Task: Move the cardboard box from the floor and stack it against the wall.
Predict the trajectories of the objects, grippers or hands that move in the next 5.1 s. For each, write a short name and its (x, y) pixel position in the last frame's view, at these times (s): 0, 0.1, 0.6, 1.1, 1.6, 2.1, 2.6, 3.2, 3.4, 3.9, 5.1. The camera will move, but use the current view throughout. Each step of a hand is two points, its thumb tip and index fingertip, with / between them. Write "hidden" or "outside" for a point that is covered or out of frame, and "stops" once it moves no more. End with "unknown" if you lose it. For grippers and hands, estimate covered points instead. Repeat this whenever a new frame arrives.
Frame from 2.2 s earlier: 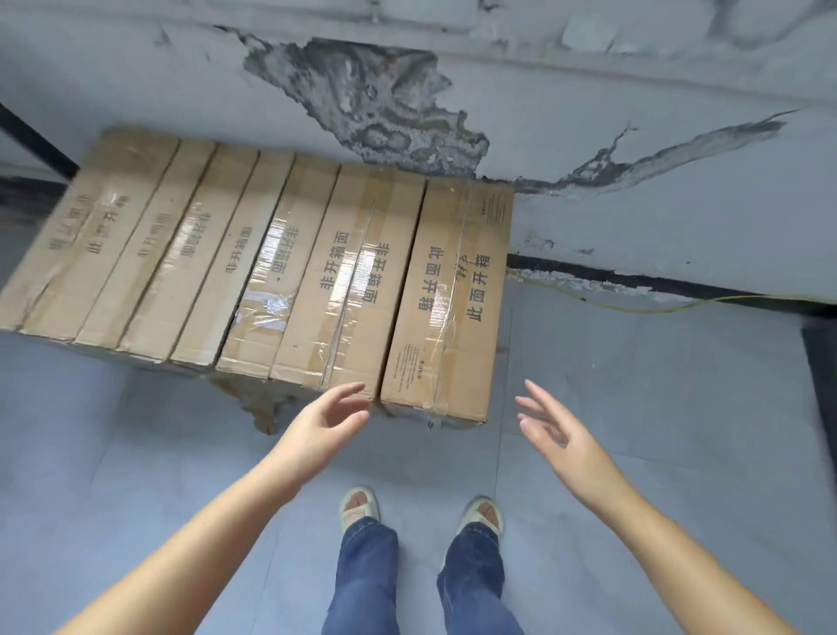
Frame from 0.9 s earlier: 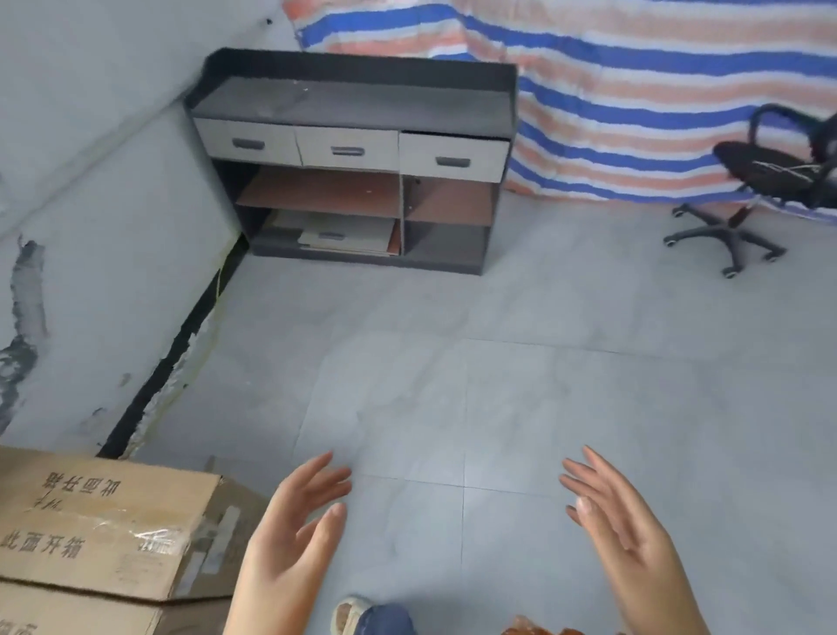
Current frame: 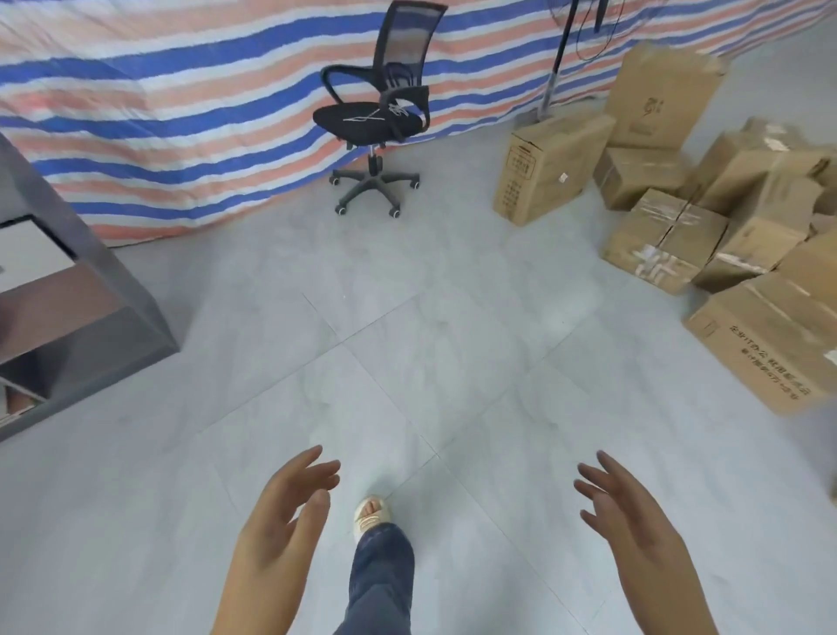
long narrow cardboard box: (553, 165) (553, 165) (553, 165) (553, 165) (553, 165) (553, 165) (553, 165) (557, 166) (553, 165) (558, 142) (533, 118)
left hand: (315, 498)/(328, 456) (311, 418)/(327, 384) (336, 240)/(348, 220) (426, 120)/(433, 108) (444, 60)/(449, 58) (467, 38)/(473, 35) (521, 28)/(522, 29) (521, 136)/(520, 138) (521, 135)/(521, 137) (539, 93)/(540, 94) (538, 43)/(539, 44)
right hand: (593, 499)/(590, 457) (575, 441)/(574, 403) (511, 270)/(511, 246) (551, 121)/(550, 119) (545, 85)/(547, 86) (547, 61)/(551, 66) (587, 33)/(587, 37) (546, 150)/(551, 158) (546, 141)/(550, 153) (572, 99)/(574, 95) (579, 44)/(574, 44)

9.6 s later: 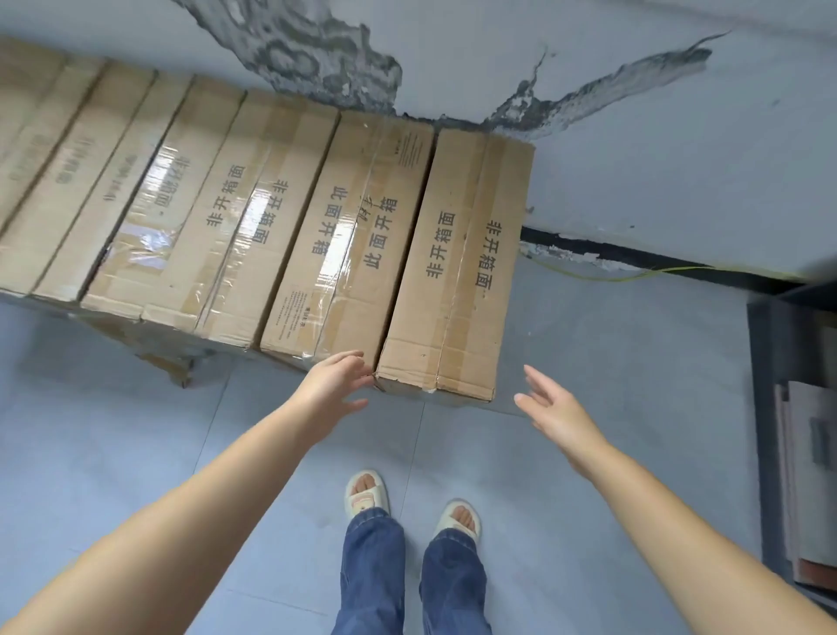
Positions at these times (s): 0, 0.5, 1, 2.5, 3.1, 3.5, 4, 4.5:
left hand: (362, 361)/(368, 354) outside/(357, 623) outside/(375, 607) unknown
right hand: (513, 394)/(524, 364) outside outside unknown

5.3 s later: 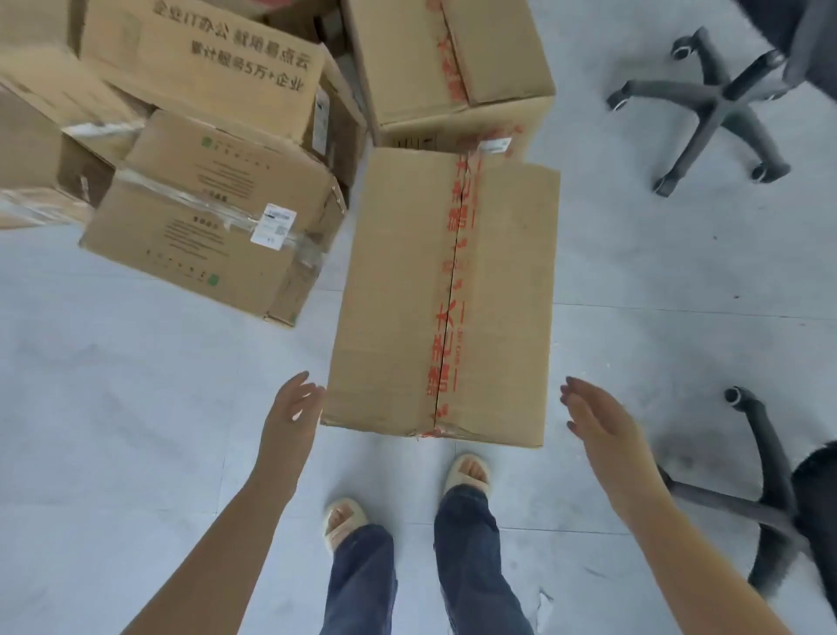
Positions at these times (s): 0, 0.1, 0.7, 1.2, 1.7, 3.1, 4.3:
large cardboard box with red-printed tape: (447, 297) (447, 297) (447, 272) (349, 395) outside hidden hidden
left hand: (319, 387)/(314, 368) (336, 381)/(320, 368) (325, 357)/(318, 348) (88, 455)/(104, 435) unknown
right hand: (567, 398)/(560, 379) (548, 393)/(566, 375) (534, 373)/(534, 366) (492, 444)/(486, 443) outside unknown

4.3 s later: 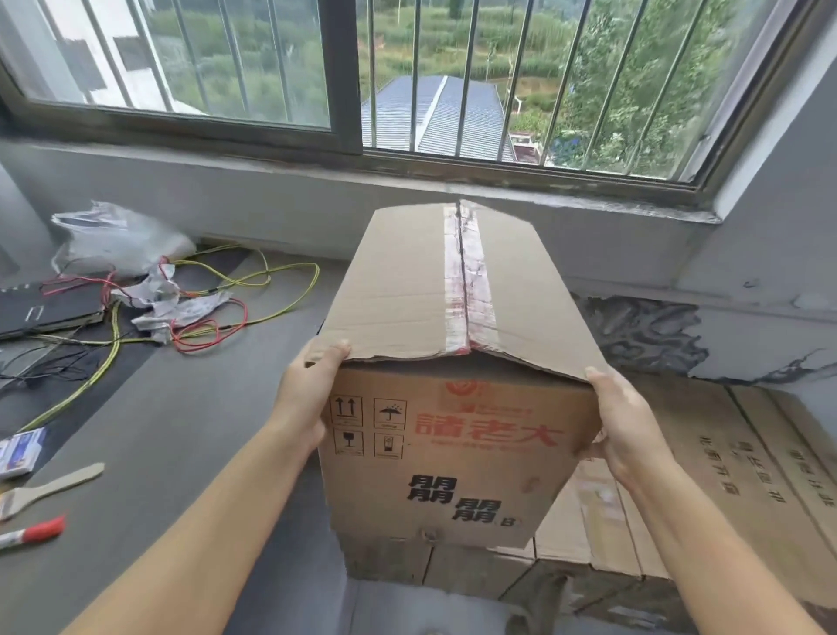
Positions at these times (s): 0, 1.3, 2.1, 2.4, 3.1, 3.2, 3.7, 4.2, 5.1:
large cardboard box with red-printed tape: (455, 367) (447, 350) (467, 495) stops
left hand: (344, 340)/(350, 334) (346, 358)/(343, 361) (392, 622)/(436, 592) outside unknown
right hand: (590, 369)/(574, 361) (528, 378)/(534, 379) outside unknown

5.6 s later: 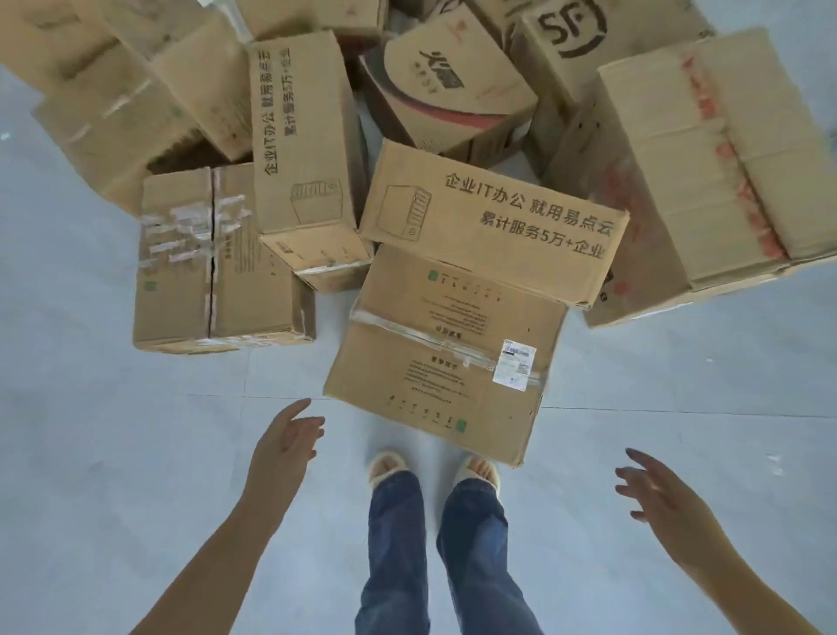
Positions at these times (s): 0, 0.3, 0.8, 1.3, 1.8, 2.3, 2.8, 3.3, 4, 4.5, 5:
wide cardboard box with white label and green logos: (447, 351) (447, 351) (445, 344) (445, 416) (436, 482) outside outside hidden hidden hidden hidden
left hand: (312, 421)/(316, 402) (353, 360)/(339, 348) (337, 336)/(331, 356) (284, 342)/(286, 368) (100, 525)/(133, 555) outside unknown
right hand: (626, 476)/(617, 455) (532, 408)/(544, 406) (543, 409)/(541, 422) (620, 424)/(620, 453) (740, 450)/(747, 513) outside outside unknown

